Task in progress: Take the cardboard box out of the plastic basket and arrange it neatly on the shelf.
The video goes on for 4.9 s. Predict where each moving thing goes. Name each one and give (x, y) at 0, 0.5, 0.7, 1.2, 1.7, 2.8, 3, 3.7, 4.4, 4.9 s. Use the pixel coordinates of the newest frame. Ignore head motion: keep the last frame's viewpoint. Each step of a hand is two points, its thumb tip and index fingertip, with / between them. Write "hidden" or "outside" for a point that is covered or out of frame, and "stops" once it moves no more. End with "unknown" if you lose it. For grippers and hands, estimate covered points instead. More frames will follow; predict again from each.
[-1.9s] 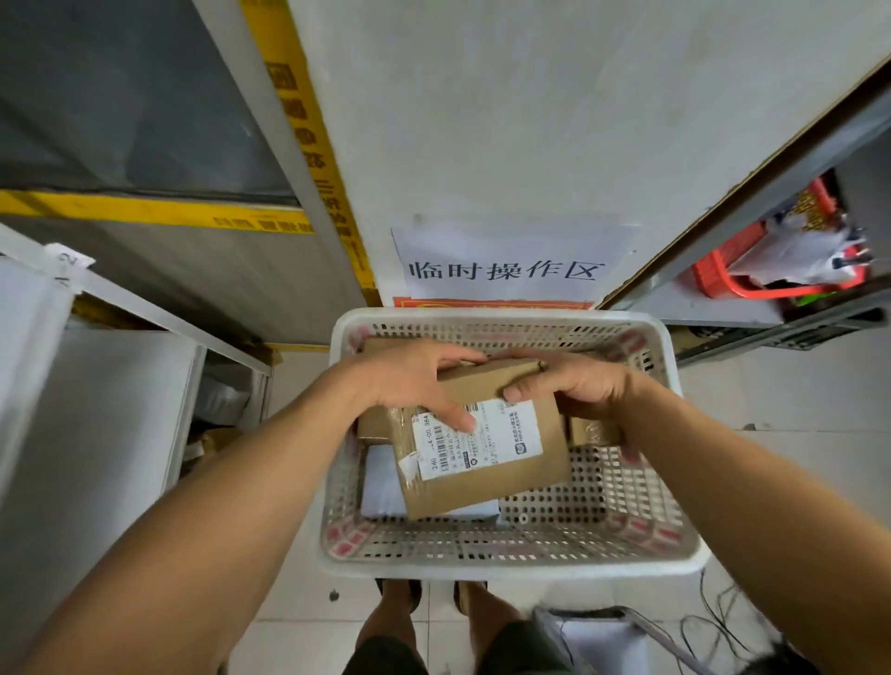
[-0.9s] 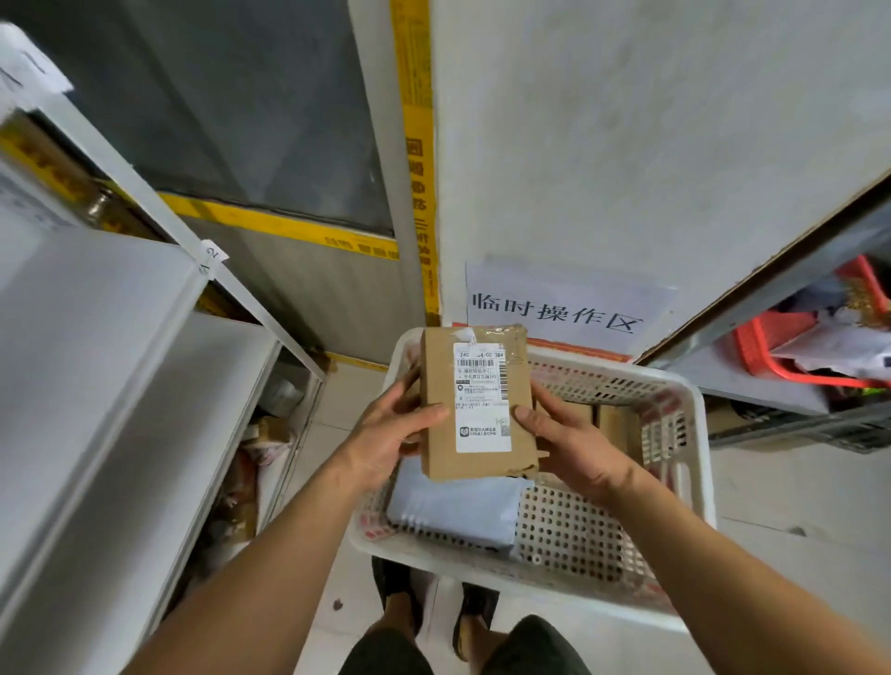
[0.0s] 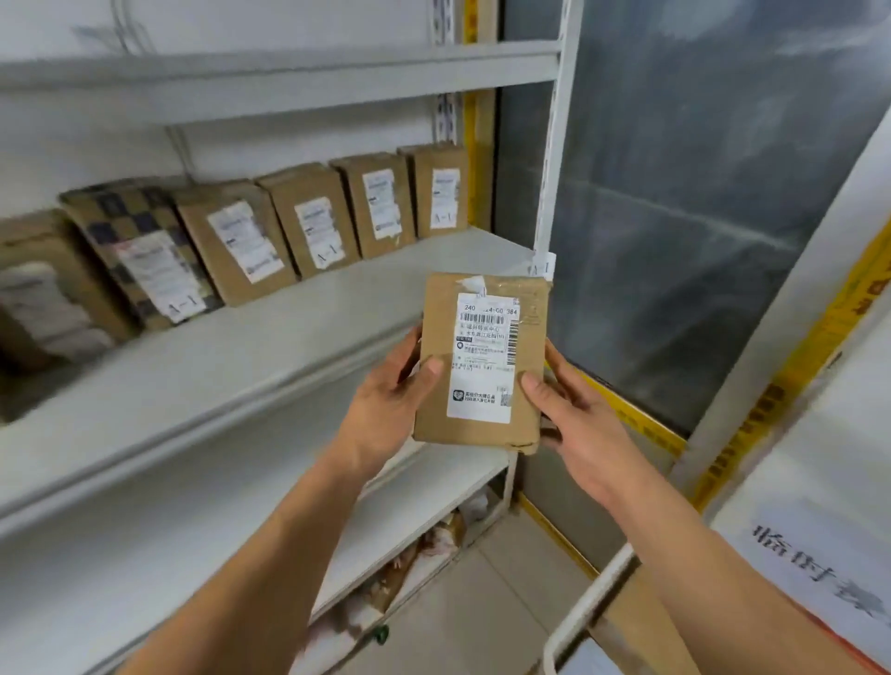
worn cardboard box with white label and torn tape: (482, 362) (195, 325) (127, 320) (71, 314) (40, 320) (24, 325) stops
smooth cardboard box with white shipping label: (643, 619) (643, 619) (643, 619) (643, 619) (643, 619) (643, 619) (643, 619) (643, 619) (643, 619) (670, 621)
left hand: (436, 357)/(435, 321) (140, 338)/(128, 295) (62, 342)/(43, 295) (28, 358)/outside outside (169, 354)/(146, 339) (273, 360)/(259, 336) (663, 540)/(653, 516) (658, 620)/(633, 568) (659, 623)/(636, 585)
right hand: (525, 380)/(540, 336) (258, 329)/(263, 280) (193, 329)/(186, 288) (113, 327)/(120, 300) (103, 332)/(121, 300) (246, 345)/(246, 318) (349, 363)/(349, 340) (716, 598)/(720, 581) (684, 638)/(708, 638) (693, 651)/(702, 644)

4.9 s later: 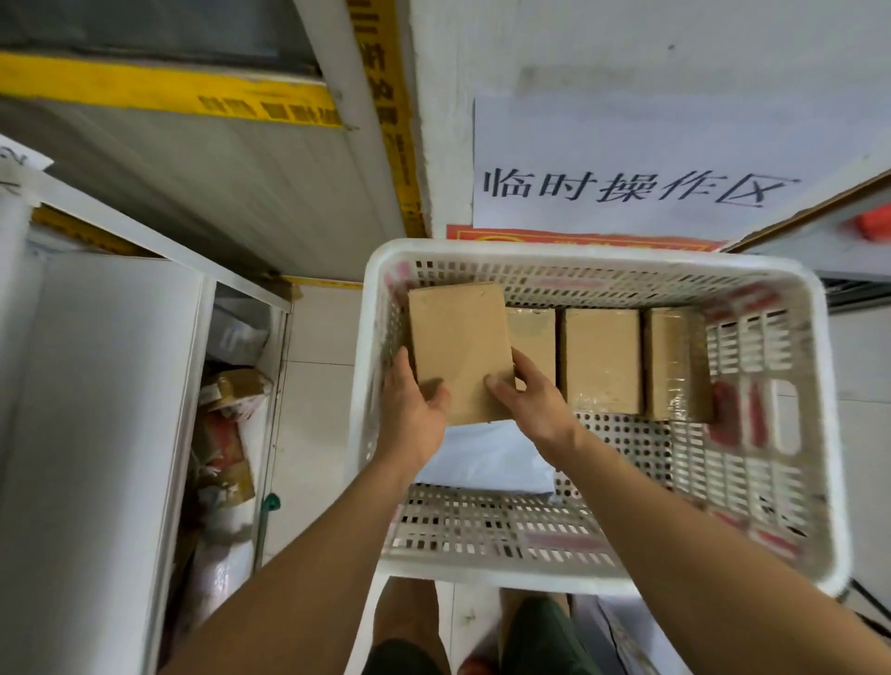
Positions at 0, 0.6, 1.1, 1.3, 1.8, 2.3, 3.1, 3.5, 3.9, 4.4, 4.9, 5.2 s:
smooth cardboard box with white shipping label: (461, 352) (500, 360) (529, 403) (512, 420) (503, 461) (493, 510) (70, 397) hidden hidden hidden hidden hidden
left hand: (448, 380)/(410, 348) (518, 432)/(390, 312) (546, 530)/(549, 412) (487, 491)/(456, 371) (509, 601)/(427, 414) (482, 621)/(472, 349) unknown
right hand: (491, 376)/(498, 349) (572, 393)/(583, 347) (543, 477)/(549, 433) (557, 496)/(554, 396) (633, 515)/(711, 265) (551, 663)/(484, 385) outside unknown

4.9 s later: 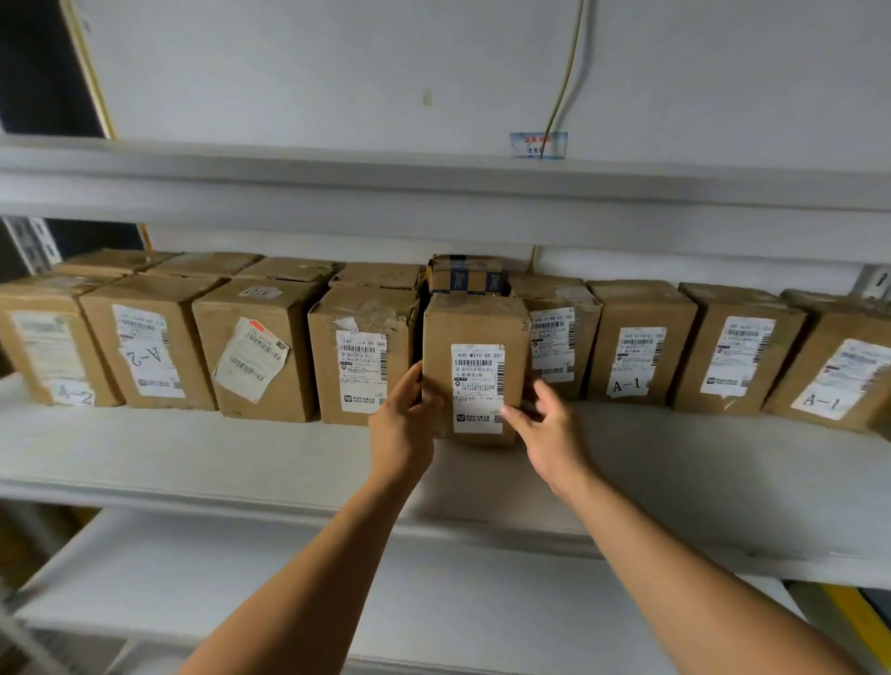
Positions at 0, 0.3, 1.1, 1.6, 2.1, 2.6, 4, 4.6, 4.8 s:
left hand: (435, 396)/(439, 362) (431, 394)/(448, 376) (420, 410)/(417, 396) (522, 495)/(520, 460) outside unknown
right hand: (501, 410)/(531, 377) (496, 407)/(529, 377) (501, 416)/(528, 383) (603, 534)/(621, 498) outside unknown

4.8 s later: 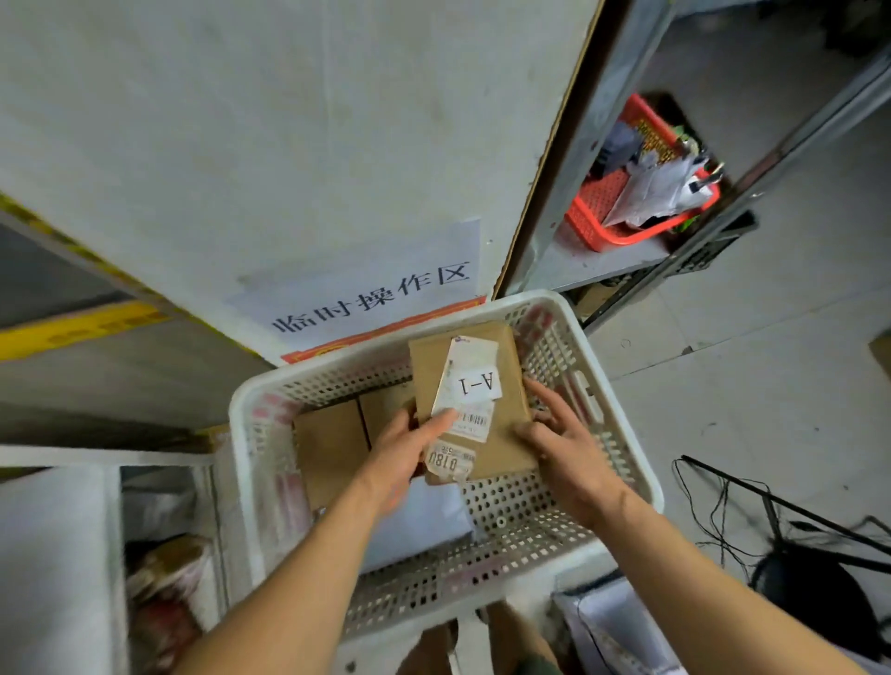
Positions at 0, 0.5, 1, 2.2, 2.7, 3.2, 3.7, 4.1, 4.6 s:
flat cardboard box with A-1 and 0180 stickers: (472, 402) (400, 516) (311, 506) hidden hidden hidden hidden hidden hidden
left hand: (456, 421)/(449, 408) (397, 496)/(414, 388) (212, 455)/(154, 404) unknown
right hand: (506, 433)/(516, 387) (426, 490)/(406, 377) (378, 446)/(378, 394) unknown

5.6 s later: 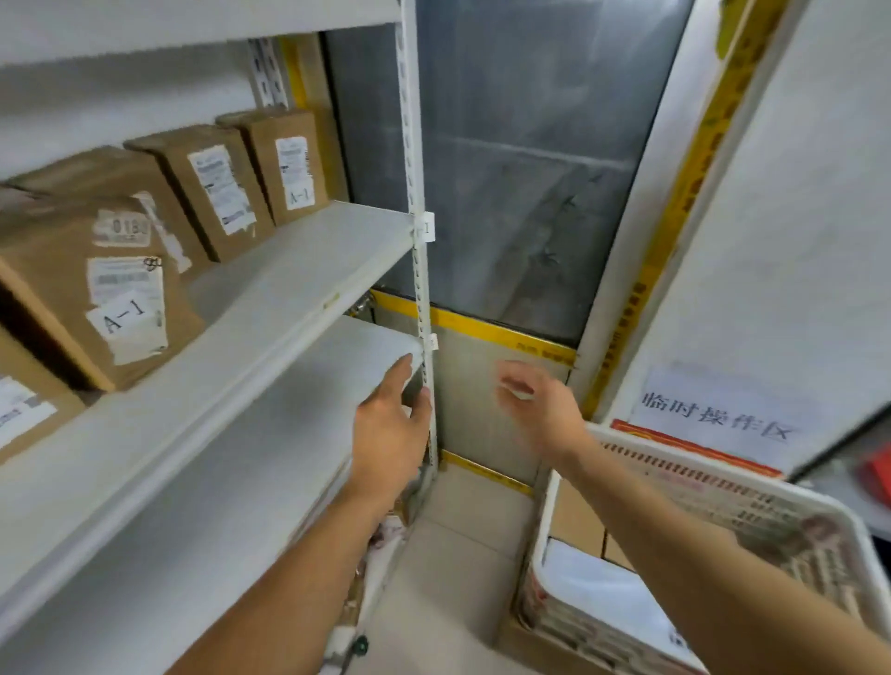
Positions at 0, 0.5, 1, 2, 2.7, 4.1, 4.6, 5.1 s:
cardboard box with white label and shiny taped corner: hidden (723, 552) (723, 552) (719, 549) (752, 485) (719, 408) (559, 366) (357, 285)
left hand: (422, 390)/(408, 357) (648, 484)/(637, 464) (693, 531)/(681, 515) (706, 565)/(686, 535) (706, 516)/(721, 472) (684, 422)/(664, 398) (527, 396)/(513, 362) (318, 333)/(298, 290)
right hand: (495, 388)/(494, 366) (708, 513)/(710, 494) (760, 565)/(768, 556) (728, 570)/(757, 569) (724, 501)/(786, 506) (750, 428)/(733, 401) (589, 377)/(576, 348) (402, 298)/(397, 262)

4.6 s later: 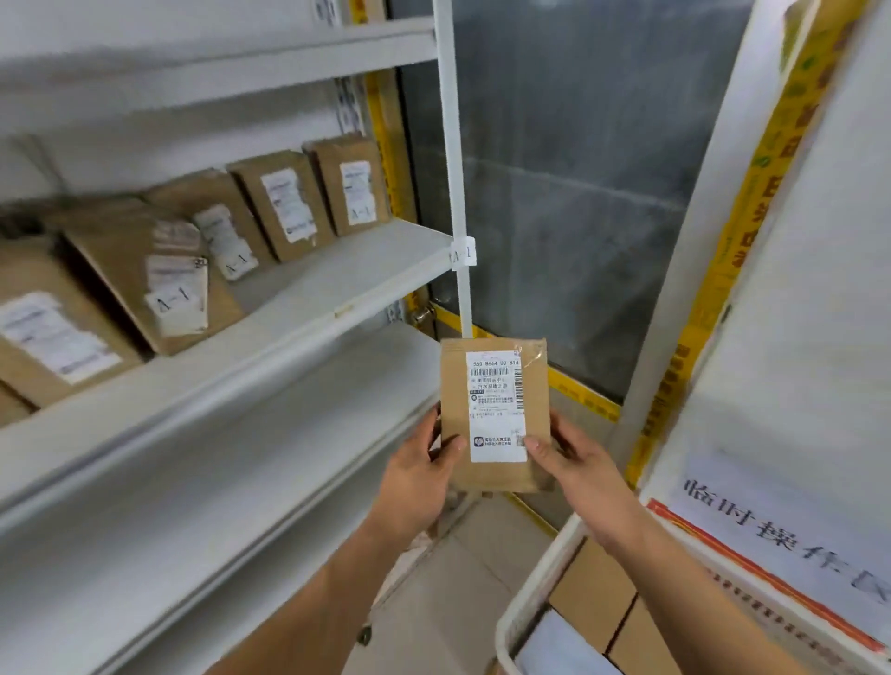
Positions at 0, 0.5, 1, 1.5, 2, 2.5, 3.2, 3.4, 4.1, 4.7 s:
cardboard box with white label and shiny taped corner: (494, 415) (305, 301) (270, 238) (267, 236) (251, 241) (252, 240) (239, 241) (239, 241) hidden hidden
left hand: (459, 438)/(455, 400) (271, 338)/(264, 299) (246, 280)/(232, 240) (248, 274)/(243, 262) (236, 282)/(230, 265) (243, 280)/(230, 268) (261, 296)/(243, 275) (294, 315)/(284, 291) (548, 537)/(548, 507) (597, 635)/(582, 598)
right hand: (527, 435)/(532, 400) (350, 319)/(356, 285) (310, 261)/(312, 221) (300, 258)/(298, 239) (285, 263)/(282, 243) (288, 264)/(285, 245) (318, 269)/(321, 242) (350, 306)/(355, 280) (619, 611)/(640, 592) outside

